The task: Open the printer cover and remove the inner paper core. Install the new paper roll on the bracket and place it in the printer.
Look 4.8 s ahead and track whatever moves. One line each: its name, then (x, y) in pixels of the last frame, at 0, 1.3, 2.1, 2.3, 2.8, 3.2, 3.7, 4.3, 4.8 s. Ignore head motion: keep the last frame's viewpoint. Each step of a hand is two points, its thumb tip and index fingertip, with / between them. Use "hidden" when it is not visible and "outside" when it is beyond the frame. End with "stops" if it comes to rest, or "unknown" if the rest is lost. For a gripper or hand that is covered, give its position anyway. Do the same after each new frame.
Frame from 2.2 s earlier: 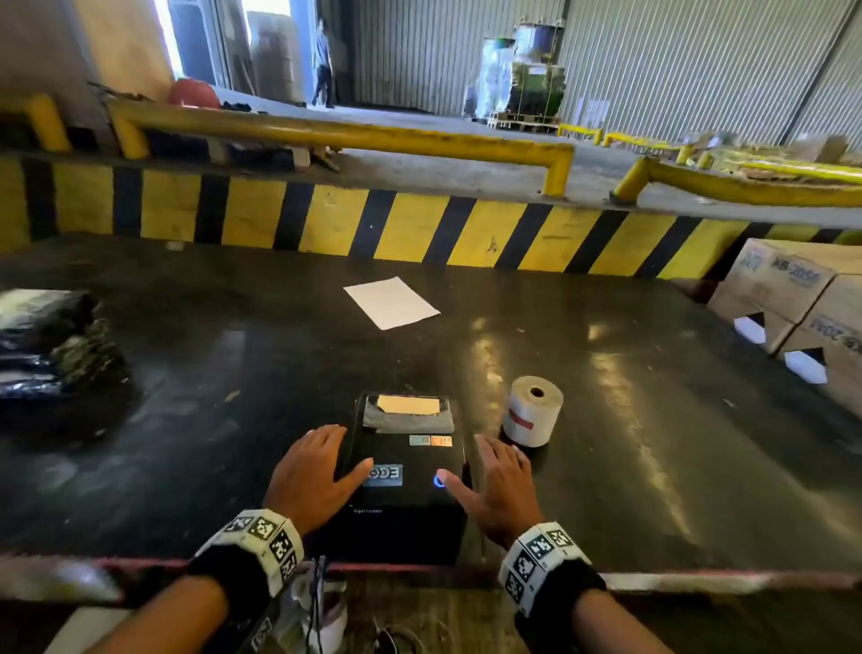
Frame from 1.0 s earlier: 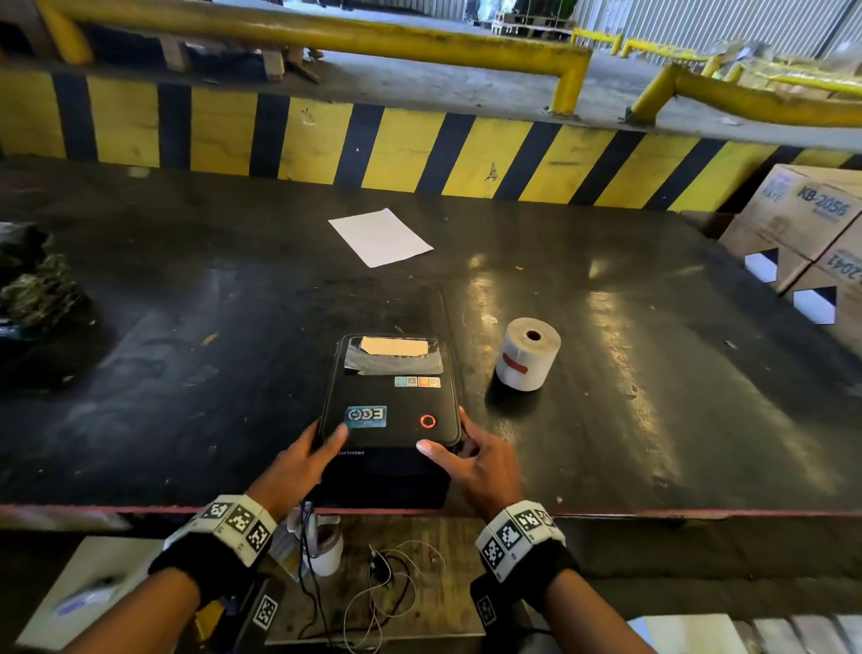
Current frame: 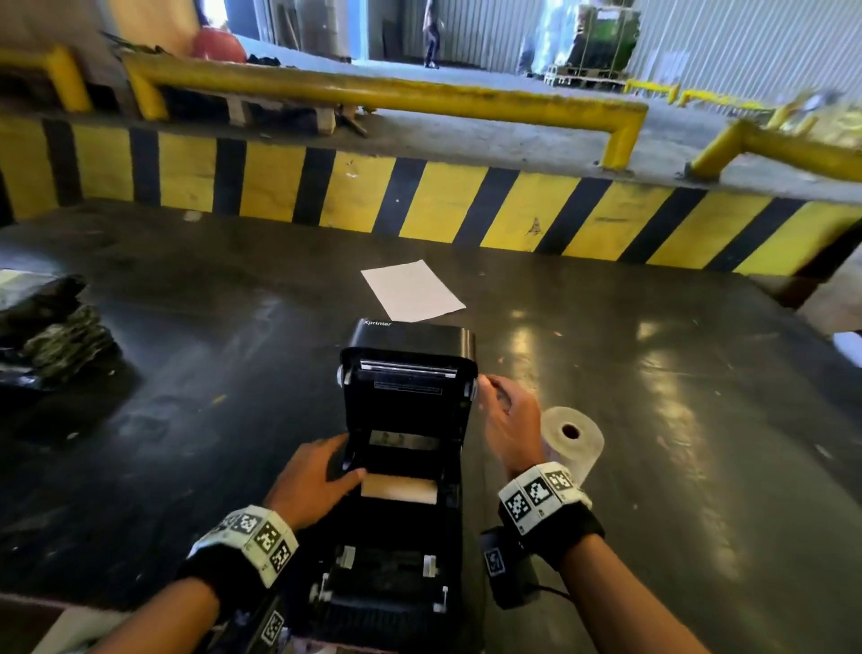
white paper roll: (571, 444) (571, 444) (571, 444) (571, 444) (571, 444) (571, 444) (563, 448) (612, 420) (639, 478)
brown cardboard core: (400, 488) (497, 447) (640, 550) (628, 544) (544, 528) (561, 554) stops
black roll spindle: hidden (547, 437) (729, 545) (715, 537) (669, 572) (634, 557) (637, 572) (641, 591) (641, 591)
black spindle end disc: hidden (448, 427) (558, 530) hidden hidden hidden hidden hidden hidden
red tape strip: (548, 465) (548, 465) (548, 465) (548, 465) (548, 465) (548, 465) (551, 469) (619, 407) (657, 489)
left hand: (368, 471)/(359, 437) (450, 435)/(457, 410) (551, 531)/(552, 498) (600, 527)/(588, 509) (526, 548)/(517, 531) (543, 563)/(534, 539) (556, 485)/(552, 446) (604, 377)/(568, 406) (653, 451)/(639, 464)
right hand: (484, 378)/(475, 378) (539, 453)/(541, 427) (684, 542)/(678, 523) (667, 534)/(658, 517) (659, 550)/(654, 559) (607, 559)/(609, 557) (558, 465)/(565, 442) (662, 429)/(633, 422) (662, 454)/(653, 436)

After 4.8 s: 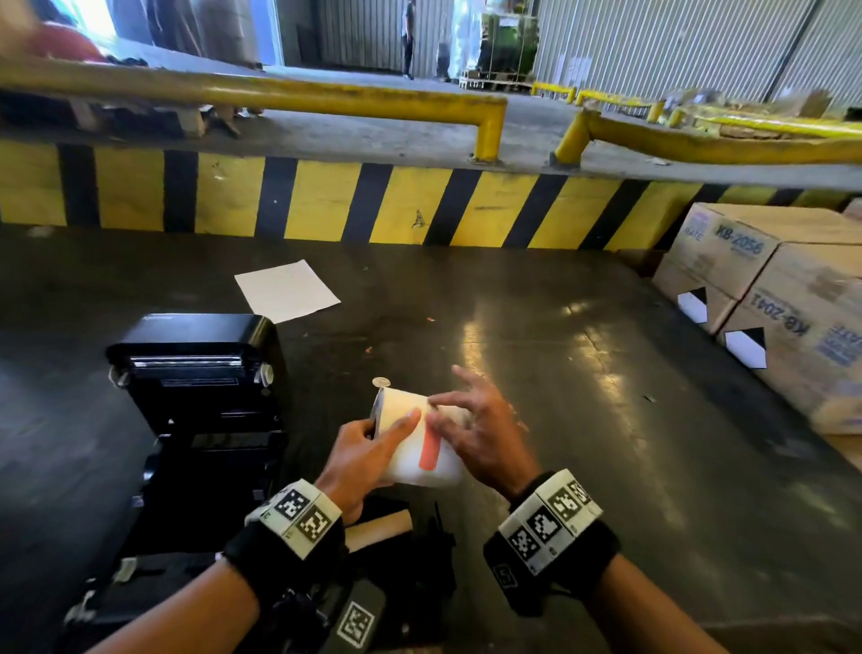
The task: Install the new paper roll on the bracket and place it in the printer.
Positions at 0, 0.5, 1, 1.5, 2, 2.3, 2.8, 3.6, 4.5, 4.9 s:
white paper roll: (418, 440) (401, 463) (382, 474) (366, 505) (368, 505) (364, 506) (358, 464) (395, 446) (449, 460) (472, 452)
black roll spindle: (428, 546) (428, 546) (428, 546) (428, 546) (428, 546) (415, 551) (490, 441) (456, 445) (405, 449) (428, 437)
red tape strip: (430, 448) (414, 466) (421, 490) hidden hidden hidden (496, 557) stops
left hand: (416, 411)/(418, 426) (401, 429)/(396, 446) (378, 434)/(369, 462) (356, 468)/(337, 496) (355, 471)/(342, 495) (352, 471)/(336, 494) (347, 433)/(320, 453) (378, 414)/(362, 424) (356, 443)/(363, 464) (363, 503)/(370, 479)
right hand: (430, 413)/(429, 398) (416, 455)/(417, 442) (420, 474)/(418, 479) (489, 547)/(496, 546) (483, 573)/(485, 528) (431, 546)/(454, 537) (513, 442)/(519, 444) (456, 459)/(451, 436) (485, 431)/(463, 448) (510, 425)/(489, 438)

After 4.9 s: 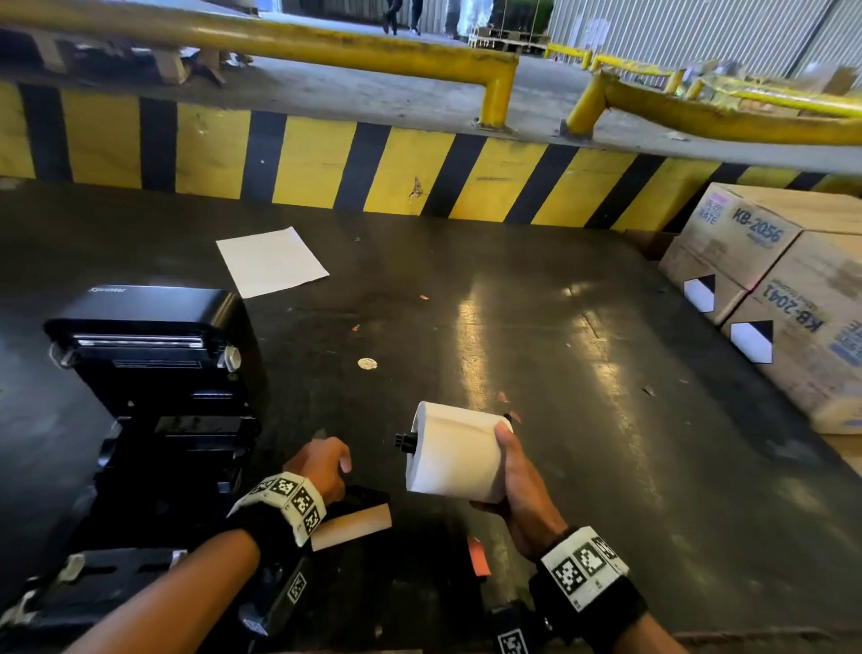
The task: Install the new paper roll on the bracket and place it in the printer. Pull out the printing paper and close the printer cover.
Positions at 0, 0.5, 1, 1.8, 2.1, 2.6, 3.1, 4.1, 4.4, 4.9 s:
white paper roll: (458, 452) (455, 455) (416, 452) (183, 446) (101, 450) (118, 472) (144, 481) (155, 481) (144, 482) (147, 483)
black roll spindle: (407, 442) (401, 439) (355, 443) (154, 424) (48, 426) hidden hidden hidden hidden hidden
black spindle end disc: (345, 494) (355, 484) (348, 441) (97, 451) hidden hidden hidden hidden hidden hidden
left hand: (340, 495)/(348, 471) (336, 505)/(344, 479) (352, 476)/(361, 436) (123, 407)/(167, 429) (62, 430)/(94, 441) (83, 456)/(93, 464) (103, 471)/(125, 458) (119, 480)/(126, 470) (110, 507)/(121, 475) (111, 508)/(115, 472)
right hand: (500, 424)/(477, 437) (498, 427)/(473, 435) (455, 420)/(431, 433) (221, 417)/(230, 397) (97, 423)/(182, 388) (135, 455)/(199, 415) (139, 480)/(221, 438) (169, 460)/(220, 438) (125, 489)/(215, 448) (139, 503)/(169, 515)

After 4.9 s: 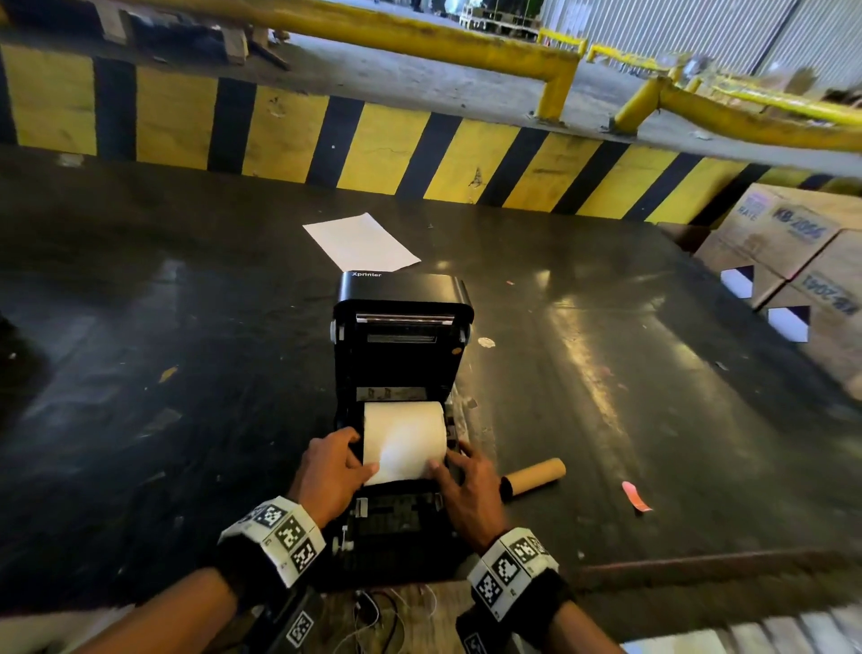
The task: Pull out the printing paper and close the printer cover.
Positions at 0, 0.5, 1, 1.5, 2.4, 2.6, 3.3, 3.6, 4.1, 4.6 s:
left hand: (378, 460)/(362, 432) (376, 482)/(359, 486) (373, 481)/(367, 493) (377, 481)/(368, 498) (375, 483)/(361, 503) (376, 480)/(366, 501) (374, 481)/(360, 503) (375, 482)/(359, 505) (383, 503)/(367, 499) (388, 511)/(395, 511)
right hand: (426, 452)/(422, 465) (427, 471)/(434, 478) (431, 477)/(436, 480) (429, 481)/(438, 497) (433, 478)/(434, 488) (435, 479)/(436, 488) (440, 473)/(451, 479) (400, 526)/(404, 522) (414, 548)/(419, 537) (415, 540)/(416, 535)

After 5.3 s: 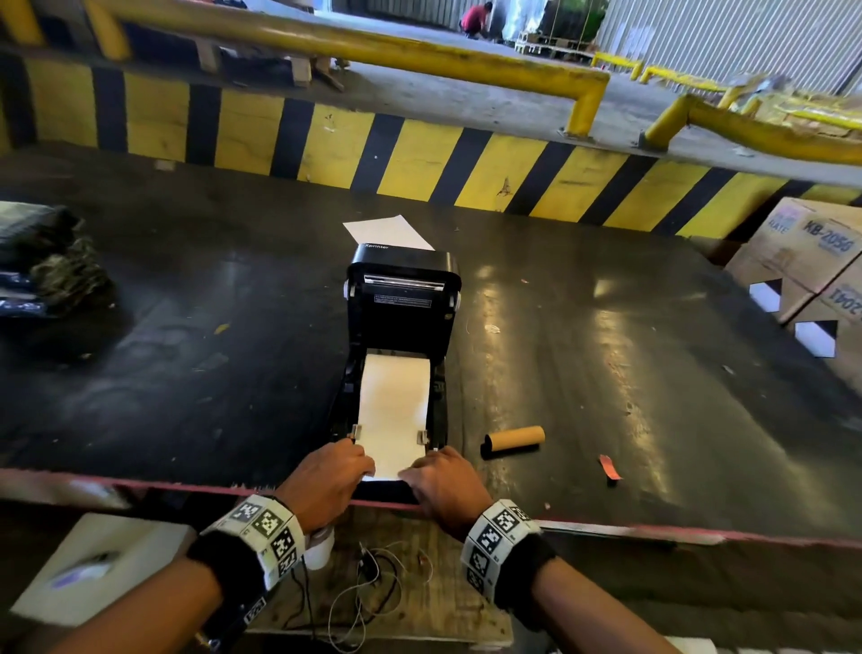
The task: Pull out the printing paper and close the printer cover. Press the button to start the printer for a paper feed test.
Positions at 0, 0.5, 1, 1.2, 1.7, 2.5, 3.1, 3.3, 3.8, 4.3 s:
black label printer with hinged cover: (401, 307) (401, 307) (401, 307) (401, 307) (402, 300) (404, 296) (395, 377) (392, 390) (391, 405) (390, 405)
white paper roll: (395, 394) (393, 394) (393, 395) (394, 394) (380, 504) stops
left hand: (364, 475)/(372, 475) (366, 507)/(370, 507) (370, 520)/(371, 513) (374, 482)/(372, 476) (374, 292)/(368, 275) (364, 276)/(368, 254) (347, 416)/(353, 363) (342, 442)/(347, 387) (328, 493)/(339, 413) (329, 511)/(333, 424)
right hand: (409, 484)/(413, 491) (405, 516)/(400, 513) (400, 525)/(402, 519) (391, 517)/(398, 491) (437, 272)/(441, 256) (434, 289)/(444, 266) (425, 423)/(437, 370) (424, 449)/(435, 391) (428, 490)/(439, 411) (427, 504)/(439, 422)

